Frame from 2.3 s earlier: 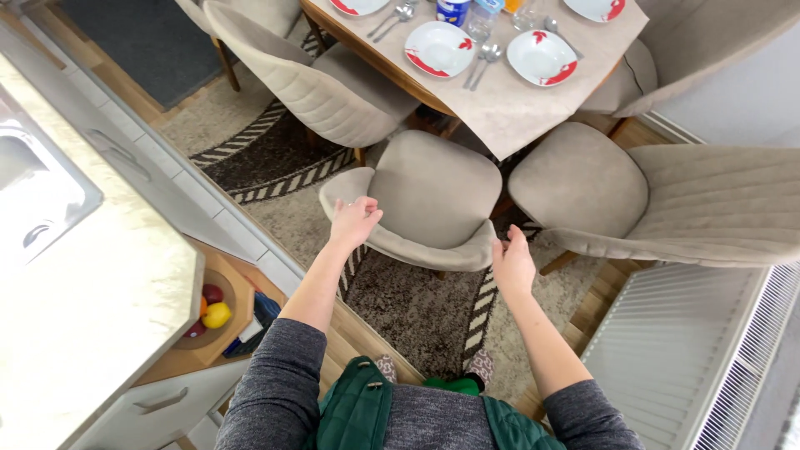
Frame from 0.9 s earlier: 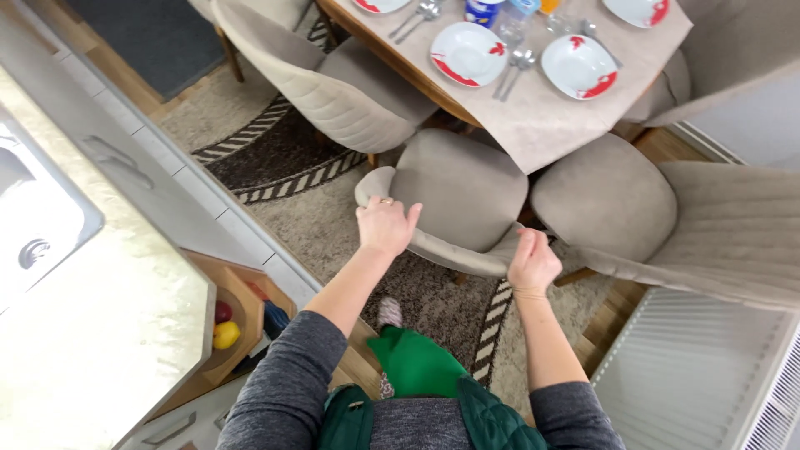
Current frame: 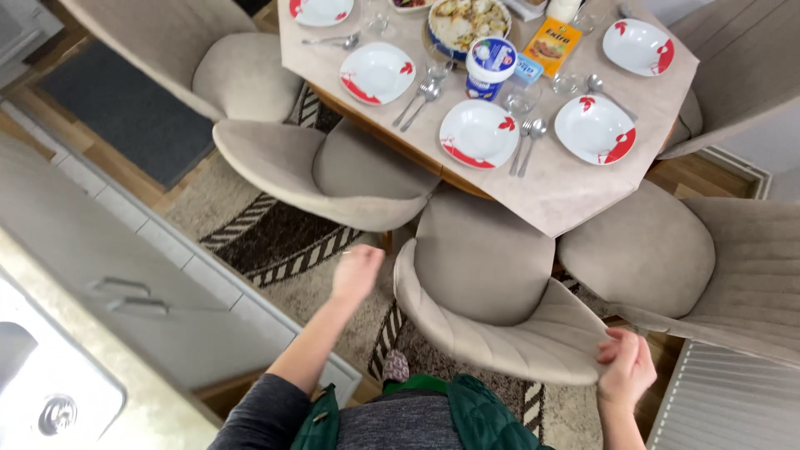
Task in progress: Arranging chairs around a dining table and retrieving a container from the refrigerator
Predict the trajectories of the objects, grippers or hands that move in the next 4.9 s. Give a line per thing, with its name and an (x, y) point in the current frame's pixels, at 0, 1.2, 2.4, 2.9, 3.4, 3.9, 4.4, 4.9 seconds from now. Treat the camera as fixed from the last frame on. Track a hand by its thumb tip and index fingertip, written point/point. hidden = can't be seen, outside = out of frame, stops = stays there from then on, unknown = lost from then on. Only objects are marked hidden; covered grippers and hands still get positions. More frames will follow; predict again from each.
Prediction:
beige upholstered dining chair: (488, 294) (473, 319) (481, 317) stops
beige upholstered dining chair: (340, 175) (340, 175) (337, 187) (328, 181) (327, 182) (321, 178) (300, 178) (291, 175)
left hand: (377, 252)/(381, 262) (422, 291)/(414, 296) (263, 117)/(245, 115) (246, 117)/(246, 118) (250, 115)/(252, 122) (236, 114)/(246, 123) (214, 127)/(223, 134) (204, 117)/(212, 127)
right hand: (630, 334)/(606, 334) (520, 404)/(529, 416) (419, 220)/(432, 221) (357, 202)/(376, 207) (369, 213)/(387, 231) (353, 205)/(377, 214) (317, 205)/(340, 215) (300, 194)/(313, 211)

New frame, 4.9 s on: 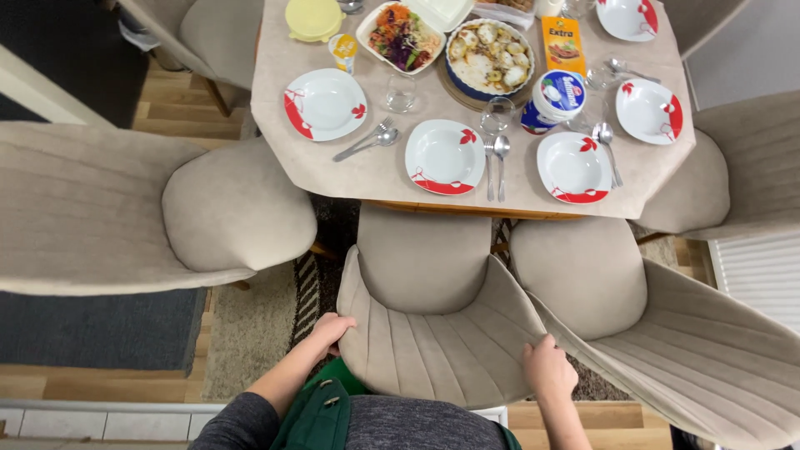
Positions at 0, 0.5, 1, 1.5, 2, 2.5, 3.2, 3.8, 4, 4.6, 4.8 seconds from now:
beige upholstered dining chair: (431, 309) (423, 294) (423, 294) (423, 294) hidden hidden hidden hidden hidden hidden hidden
left hand: (354, 325)/(351, 324) (319, 307)/(317, 320) (195, 311)/(194, 323) (80, 335)/(82, 343) outside outside/(2, 429) outside outside outside outside outside
right hand: (528, 345)/(544, 350) (446, 336)/(460, 317) (337, 320)/(351, 299) (220, 311)/(232, 289) (119, 291)/(123, 268) (22, 322)/(21, 306) outside outside outside outside outside

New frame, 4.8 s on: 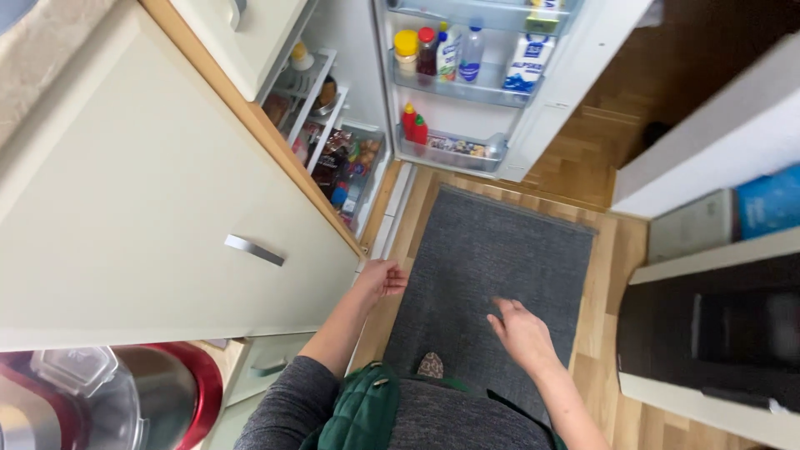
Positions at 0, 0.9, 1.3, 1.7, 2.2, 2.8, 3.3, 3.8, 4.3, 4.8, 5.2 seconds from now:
left hand: (398, 262)/(398, 268) (404, 177)/(414, 184) (384, 154)/(381, 157) (373, 157)/(371, 163) (402, 180)/(407, 184) (408, 171)/(416, 177) (403, 196)/(409, 202) (410, 207)/(418, 213) (394, 210)/(398, 217) (352, 208)/(353, 209) (327, 211)/(325, 211)
right hand: (491, 318)/(494, 303) (487, 205)/(488, 192) (468, 166)/(465, 153) (470, 136)/(462, 127) (496, 138)/(482, 136) (479, 153)/(468, 152) (459, 165)/(452, 164) (449, 189)/(446, 187) (428, 201)/(424, 200) (388, 186)/(385, 181) (356, 152)/(359, 149)

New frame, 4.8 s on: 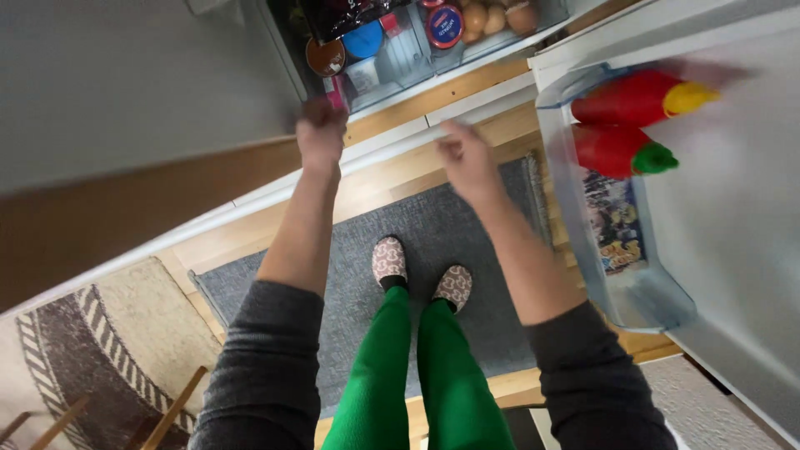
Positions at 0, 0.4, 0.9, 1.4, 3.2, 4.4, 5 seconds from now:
white lidded plastic container: hidden hidden hidden hidden hidden (430, 241) (435, 407)
left hand: (341, 106)/(341, 108) (312, 37)/(309, 33) outside outside (388, 54)/(367, 8) (350, 208)/(361, 207) (381, 374)/(385, 348)
right hand: (435, 147)/(440, 128) (459, 5)/outside outside outside outside (457, 280)/(463, 256) outside/(481, 387)

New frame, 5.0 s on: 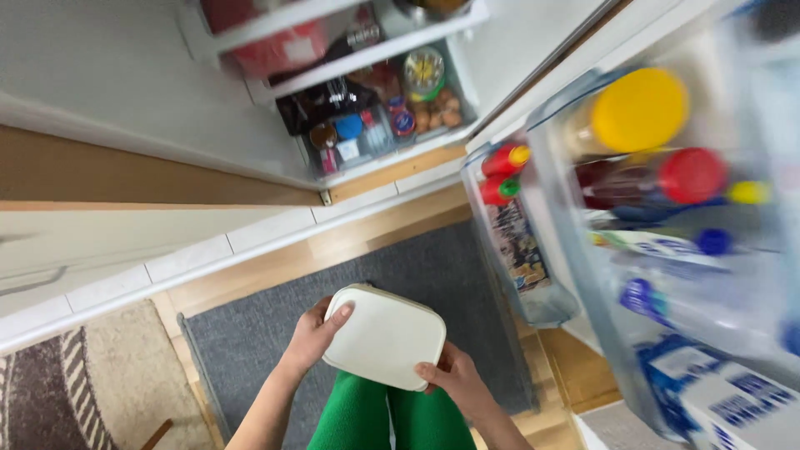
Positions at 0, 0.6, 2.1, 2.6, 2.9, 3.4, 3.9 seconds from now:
white lidded plastic container: (384, 337) (407, 377) outside outside outside outside outside
left hand: (348, 307)/(352, 303) (340, 339)/(354, 333) outside outside outside outside outside
right hand: (420, 363)/(417, 333) (476, 405)/(457, 368) outside outside outside outside outside

